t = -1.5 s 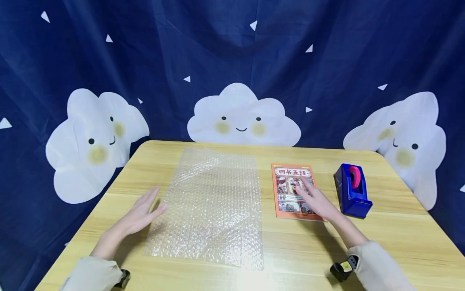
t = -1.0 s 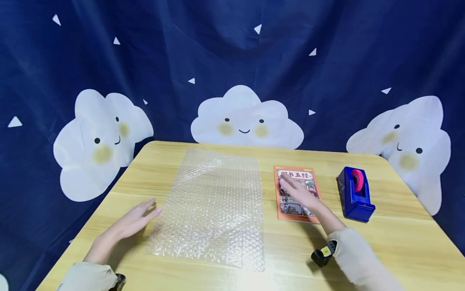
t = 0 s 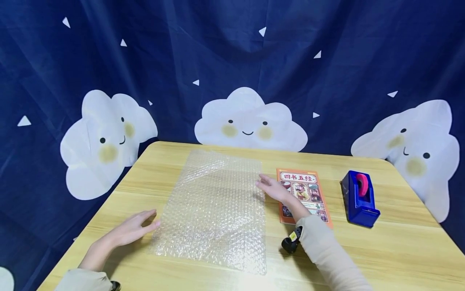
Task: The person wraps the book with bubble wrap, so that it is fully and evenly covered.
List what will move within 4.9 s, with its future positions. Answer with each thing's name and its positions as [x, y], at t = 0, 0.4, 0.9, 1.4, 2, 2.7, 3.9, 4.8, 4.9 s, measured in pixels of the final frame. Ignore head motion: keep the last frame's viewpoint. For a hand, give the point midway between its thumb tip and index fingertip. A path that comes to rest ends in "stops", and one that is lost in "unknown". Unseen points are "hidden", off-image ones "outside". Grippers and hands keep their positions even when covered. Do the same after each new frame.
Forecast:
clear bubble wrap sheet: [218, 205] [218, 205] [217, 206] [216, 209] [215, 209] [212, 209] [212, 212] stops
left hand: [155, 217] [158, 217] [159, 218] [161, 218] [157, 230] [156, 226] [156, 222] stops
right hand: [257, 178] [258, 178] [258, 177] [257, 181] [259, 184] [259, 185] [261, 193] [263, 197] [263, 198]

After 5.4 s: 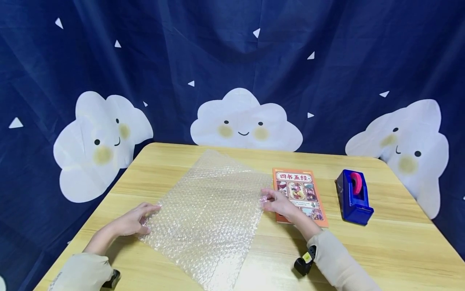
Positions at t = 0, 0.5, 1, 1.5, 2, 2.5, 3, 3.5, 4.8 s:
left hand: [153, 221] [153, 222] [154, 210] [169, 201] [189, 196] [207, 191] [225, 190] [243, 193] [274, 201]
right hand: [260, 199] [262, 200] [265, 201] [269, 201] [275, 202] [281, 201] [285, 202] [286, 202] [304, 201]

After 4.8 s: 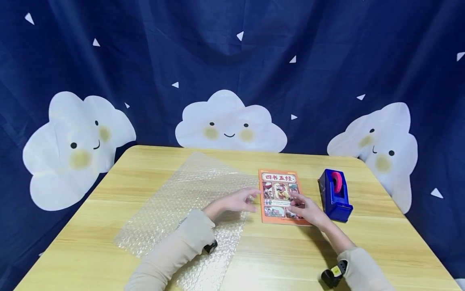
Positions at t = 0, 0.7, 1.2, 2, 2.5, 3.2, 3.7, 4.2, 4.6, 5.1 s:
orange illustrated book: [283, 196] [283, 196] [283, 196] [282, 195] [280, 195] [281, 196] [283, 193] [286, 192] [291, 190] [294, 192]
left hand: [260, 202] [265, 210] [269, 210] [281, 206] [275, 201] [272, 197] [270, 190] [274, 191] stops
right hand: [288, 201] [298, 203] [301, 204] [297, 206] [297, 206] [297, 207] [299, 207] [299, 206] [307, 198] [310, 193]

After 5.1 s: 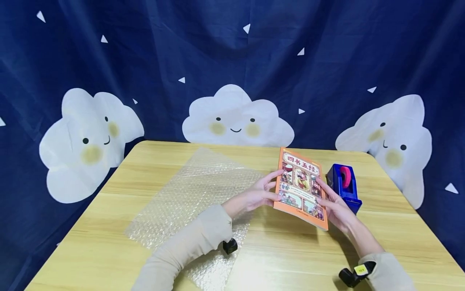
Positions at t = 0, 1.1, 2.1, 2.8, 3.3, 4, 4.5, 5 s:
orange illustrated book: [301, 187] [281, 184] [244, 177] [224, 179] [215, 183] [207, 190] [206, 195] [206, 197]
left hand: [283, 184] [262, 183] [221, 176] [199, 180] [188, 185] [182, 193] [182, 198] [182, 201]
right hand: [318, 188] [297, 184] [268, 183] [246, 183] [234, 185] [226, 191] [224, 194] [224, 195]

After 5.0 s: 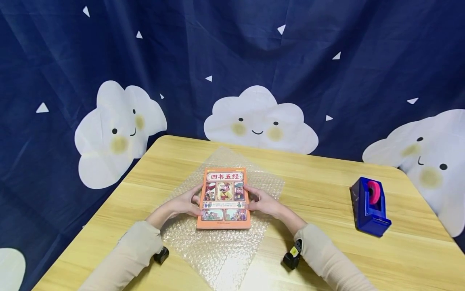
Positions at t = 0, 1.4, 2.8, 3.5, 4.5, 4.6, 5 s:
right hand: [243, 197] [242, 200] [242, 202] [241, 208] [241, 249] [241, 252] [241, 255]

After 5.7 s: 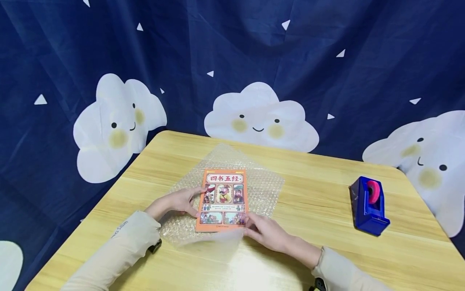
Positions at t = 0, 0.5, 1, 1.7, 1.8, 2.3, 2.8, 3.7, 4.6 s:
clear bubble wrap sheet: [218, 235] [219, 220] [220, 220] [219, 216] stops
right hand: [240, 228] [244, 215] [247, 223] [234, 214] [234, 212] [233, 213] [235, 212] [243, 179] [254, 160]

